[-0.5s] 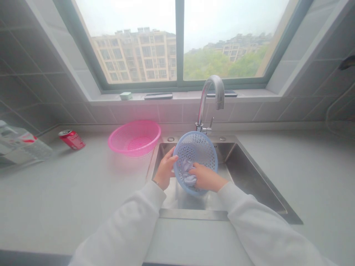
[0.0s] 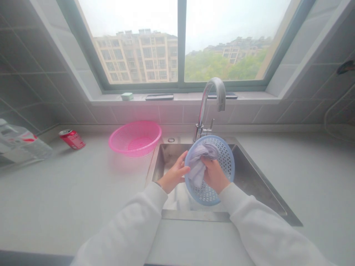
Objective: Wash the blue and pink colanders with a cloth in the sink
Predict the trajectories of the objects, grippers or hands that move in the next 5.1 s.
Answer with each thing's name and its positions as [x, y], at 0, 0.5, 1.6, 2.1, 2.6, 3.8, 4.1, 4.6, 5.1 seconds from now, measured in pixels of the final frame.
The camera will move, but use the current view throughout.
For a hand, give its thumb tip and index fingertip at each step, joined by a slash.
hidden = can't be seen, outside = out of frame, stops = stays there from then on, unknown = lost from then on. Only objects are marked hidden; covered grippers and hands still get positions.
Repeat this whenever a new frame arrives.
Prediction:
blue plastic colander: [210, 170] [208, 174] [201, 168] [201, 172] [205, 169] [195, 167] [203, 173] [199, 172] [198, 163]
pale lavender cloth: [199, 163] [194, 159] [190, 172] [198, 189] [206, 166] [200, 191] [199, 188] [198, 183] [200, 180]
left hand: [192, 169]/[186, 150] [192, 164]/[189, 155] [187, 164]/[186, 151] [192, 169]/[186, 152] [198, 179]/[192, 152] [192, 171]/[184, 149] [196, 177]/[192, 153] [188, 167]/[182, 150] [197, 178]/[187, 152]
right hand: [196, 157]/[193, 150] [190, 158]/[195, 150] [192, 180]/[180, 169] [193, 183]/[182, 173] [201, 156]/[198, 152] [192, 185]/[185, 178] unknown

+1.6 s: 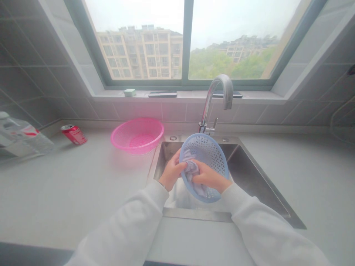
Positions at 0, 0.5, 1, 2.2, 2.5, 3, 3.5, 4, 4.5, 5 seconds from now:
blue plastic colander: [204, 167] [203, 172] [208, 168] [198, 166] [205, 173] [202, 172] [201, 162] [204, 175] [202, 173] [201, 162]
pale lavender cloth: [192, 171] [200, 188] [209, 165] [202, 191] [201, 188] [200, 183] [202, 180] [202, 170] [193, 191] [209, 166]
left hand: [190, 163]/[189, 150] [195, 168]/[188, 151] [200, 178]/[194, 151] [195, 170]/[187, 148] [199, 177]/[195, 151] [191, 165]/[184, 148] [199, 177]/[190, 150] [194, 167]/[192, 152] [185, 158]/[182, 148] [200, 182]/[187, 150]
right hand: [194, 179]/[182, 167] [195, 182]/[184, 172] [204, 155]/[201, 151] [194, 184]/[187, 177] unknown

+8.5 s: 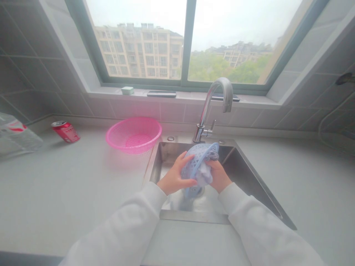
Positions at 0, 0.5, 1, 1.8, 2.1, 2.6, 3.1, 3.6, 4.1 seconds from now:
pale lavender cloth: [205, 171] [198, 184] [192, 193] [195, 190] [199, 174] [207, 168] [196, 185] [190, 195] [214, 164]
left hand: [197, 183]/[193, 155] [194, 180]/[194, 157] [193, 174]/[190, 154] [194, 180]/[194, 159] [195, 176]/[192, 155] [196, 179]/[193, 156] [195, 180]/[195, 158] [195, 180]/[194, 159] [201, 191]/[189, 153]
right hand: [201, 159]/[197, 154] [195, 169]/[191, 163] [190, 185]/[184, 177] [191, 177]/[187, 169] [196, 168]/[193, 161] [204, 158]/[201, 154] [194, 168]/[192, 161] [188, 183]/[185, 178] [210, 151]/[202, 153]

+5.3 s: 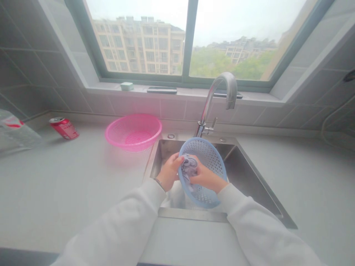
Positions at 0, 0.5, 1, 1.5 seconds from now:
blue plastic colander: [202, 171] [208, 168] [205, 159] [206, 158]
pale lavender cloth: [189, 169] [196, 160] [195, 186] [199, 176]
left hand: [186, 156]/[187, 154] [192, 163]/[188, 151] [200, 185]/[187, 146] [199, 185]/[189, 149]
right hand: [186, 180]/[183, 157] [193, 166]/[191, 153] [190, 167]/[187, 158] [195, 168]/[192, 158]

